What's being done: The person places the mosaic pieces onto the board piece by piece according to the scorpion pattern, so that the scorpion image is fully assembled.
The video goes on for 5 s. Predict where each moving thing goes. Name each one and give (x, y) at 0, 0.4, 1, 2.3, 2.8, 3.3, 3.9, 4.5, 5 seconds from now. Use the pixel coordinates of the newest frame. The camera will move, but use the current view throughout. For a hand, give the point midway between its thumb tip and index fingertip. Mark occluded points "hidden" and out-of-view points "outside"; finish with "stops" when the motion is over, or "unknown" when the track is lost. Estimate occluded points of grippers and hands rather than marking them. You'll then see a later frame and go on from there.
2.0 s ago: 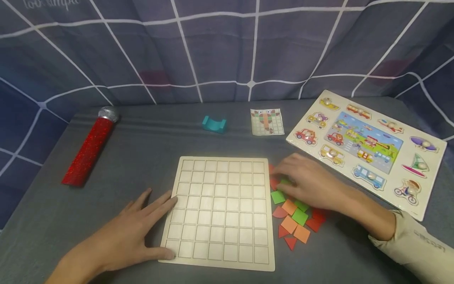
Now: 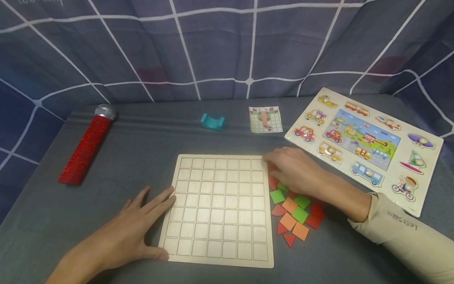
red quarter-circle tile: (272, 166) (271, 167) (272, 168) (227, 158) (197, 159) (195, 159) (195, 163) stops
right hand: (268, 169) (271, 172) (270, 177) (218, 163) (195, 165) (190, 165) (192, 163) (217, 158) (258, 178)

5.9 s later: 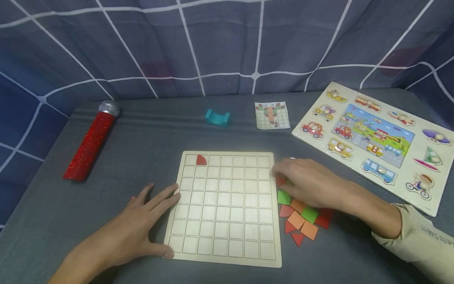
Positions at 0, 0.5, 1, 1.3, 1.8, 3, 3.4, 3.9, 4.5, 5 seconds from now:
red quarter-circle tile: (280, 181) (281, 181) (276, 176) (250, 175) (198, 170) (187, 169) stops
right hand: (276, 185) (278, 185) (272, 180) (250, 180) (200, 174) (186, 171) (188, 173) (190, 173) (203, 169) (226, 163)

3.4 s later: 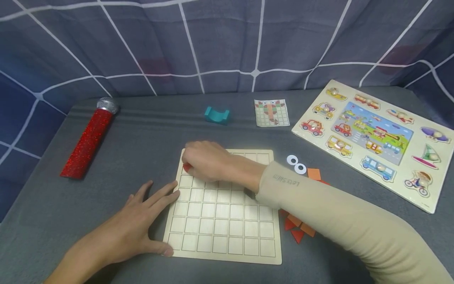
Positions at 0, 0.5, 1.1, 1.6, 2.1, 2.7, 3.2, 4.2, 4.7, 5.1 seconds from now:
green square tile: hidden hidden hidden hidden hidden (293, 181) (291, 182) (265, 181) (215, 169) (199, 168)
right hand: (188, 171) (189, 170) (203, 167) (226, 161) (263, 174) (287, 187) (289, 188) (264, 186) (212, 173) (197, 171)

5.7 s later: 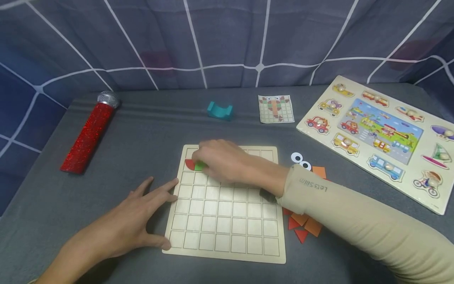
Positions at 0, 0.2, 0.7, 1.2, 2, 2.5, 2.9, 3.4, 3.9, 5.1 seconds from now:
red quarter-circle tile: (309, 183) (309, 183) (309, 183) (309, 183) (309, 183) (309, 183) (309, 183) (309, 185) (309, 184) (269, 182)
right hand: (198, 169) (197, 169) (200, 169) (207, 172) (251, 184) (287, 189) (307, 183) (306, 187) (304, 187) (266, 185)

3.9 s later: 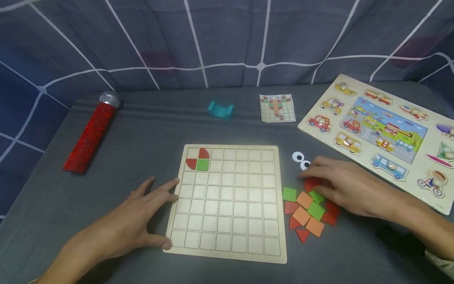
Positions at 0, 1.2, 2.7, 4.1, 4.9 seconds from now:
red quarter-circle tile: (310, 184) (270, 181) (214, 165) stops
right hand: (305, 186) (267, 184) (212, 167) (216, 162) (266, 163)

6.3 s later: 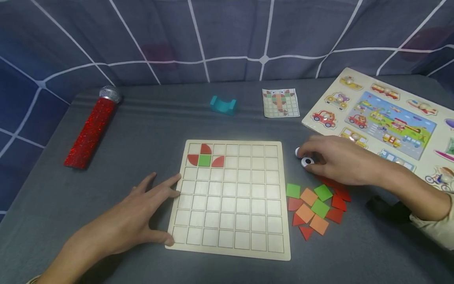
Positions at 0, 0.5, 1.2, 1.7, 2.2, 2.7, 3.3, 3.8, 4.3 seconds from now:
round white eye tile with black pupil: (307, 162) (284, 161) (224, 146) (219, 147) stops
right hand: (301, 165) (278, 165) (221, 149) (214, 150) (217, 149) (218, 149) (223, 152) (257, 165) (285, 189)

